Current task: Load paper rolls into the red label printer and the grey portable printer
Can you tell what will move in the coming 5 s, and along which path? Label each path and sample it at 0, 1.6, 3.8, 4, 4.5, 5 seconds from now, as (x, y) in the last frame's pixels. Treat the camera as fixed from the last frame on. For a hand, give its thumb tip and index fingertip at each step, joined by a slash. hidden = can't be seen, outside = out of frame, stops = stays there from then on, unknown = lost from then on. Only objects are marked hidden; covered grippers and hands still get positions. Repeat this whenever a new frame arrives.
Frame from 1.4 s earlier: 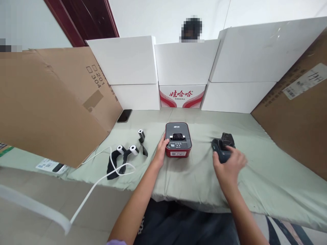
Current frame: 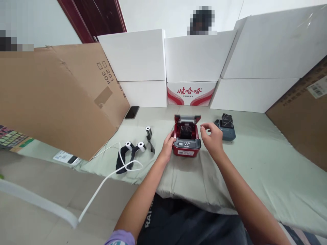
thin black paper roll: (186, 131) (173, 129) (136, 134) stops
white paper roll with black tail: (142, 146) (142, 146) (158, 139) (173, 131) (186, 125) (184, 131)
right hand: (202, 128)/(200, 128) (175, 132)/(170, 127) (161, 134)/(158, 129) (175, 123)/(172, 120) (184, 124)/(181, 119) (185, 131)/(179, 127)

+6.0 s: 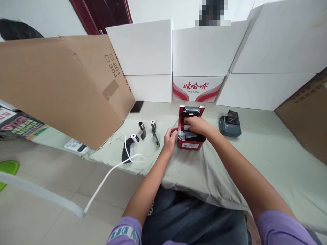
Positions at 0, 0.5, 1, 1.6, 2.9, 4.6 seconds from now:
red label printer: (191, 135) (191, 135) (192, 134) (192, 132) (203, 134) (249, 147)
grey portable printer: (230, 126) (230, 126) (230, 126) (230, 126) (230, 126) (218, 119)
left hand: (176, 131)/(179, 129) (176, 131)/(179, 129) (181, 134)/(181, 128) (189, 128)/(190, 128) (191, 131)/(190, 120) unknown
right hand: (191, 128)/(187, 126) (188, 122)/(184, 122) (201, 120)/(198, 119) (200, 129)/(200, 118) (214, 132)/(212, 120) (226, 118)/(224, 112)

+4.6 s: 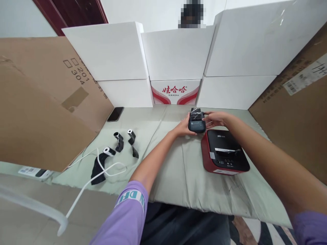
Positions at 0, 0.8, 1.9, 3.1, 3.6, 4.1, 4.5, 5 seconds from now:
red label printer: (224, 152) (224, 152) (223, 143) (218, 127) stops
grey portable printer: (197, 122) (161, 146) (162, 147) stops
right hand: (203, 121)/(202, 114) (166, 146)/(169, 133) (215, 149)/(245, 136) (173, 141)/(176, 133) (170, 142)/(174, 134) (171, 144)/(174, 135) (172, 142)/(172, 133) (167, 140)/(166, 142)

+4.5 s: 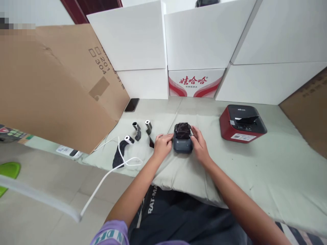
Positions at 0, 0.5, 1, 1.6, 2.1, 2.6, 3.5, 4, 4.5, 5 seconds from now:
thin black paper roll: (136, 127) (136, 127) (136, 127) (136, 127) (136, 127) (136, 127) (135, 126) (135, 123) (175, 123) (183, 128)
black paper roll with white end: (182, 130) (182, 130) (183, 131) (183, 123) (178, 116) (163, 119) (156, 122) stops
right hand: (191, 135)/(191, 126) (186, 133)/(184, 135) (188, 135)/(184, 133) (191, 128)/(187, 124) (178, 120)/(174, 113) (164, 119)/(160, 116) (134, 122)/(131, 121) (137, 125)/(132, 121) (177, 127)/(182, 124) (187, 131)/(186, 126)

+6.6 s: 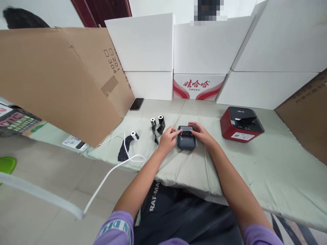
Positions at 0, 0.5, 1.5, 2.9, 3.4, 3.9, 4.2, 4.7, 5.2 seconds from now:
red label printer: (242, 124) (242, 124) (242, 124) (242, 124) (230, 125) (215, 127) (190, 132) stops
grey portable printer: (186, 138) (186, 138) (184, 137) (212, 118) stops
right hand: (189, 132)/(188, 124) (189, 132)/(189, 125) (179, 145)/(192, 130) (209, 124)/(225, 111) unknown

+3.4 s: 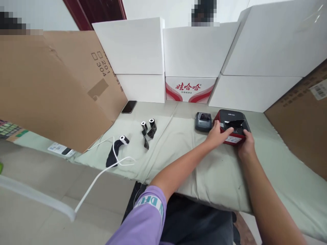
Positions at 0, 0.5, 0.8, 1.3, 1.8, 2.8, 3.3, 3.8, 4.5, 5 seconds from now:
red label printer: (217, 130) (201, 131) (179, 137) stops
white paper roll with black tail: hidden hidden hidden hidden (177, 135) (133, 125) hidden hidden hidden (136, 134)

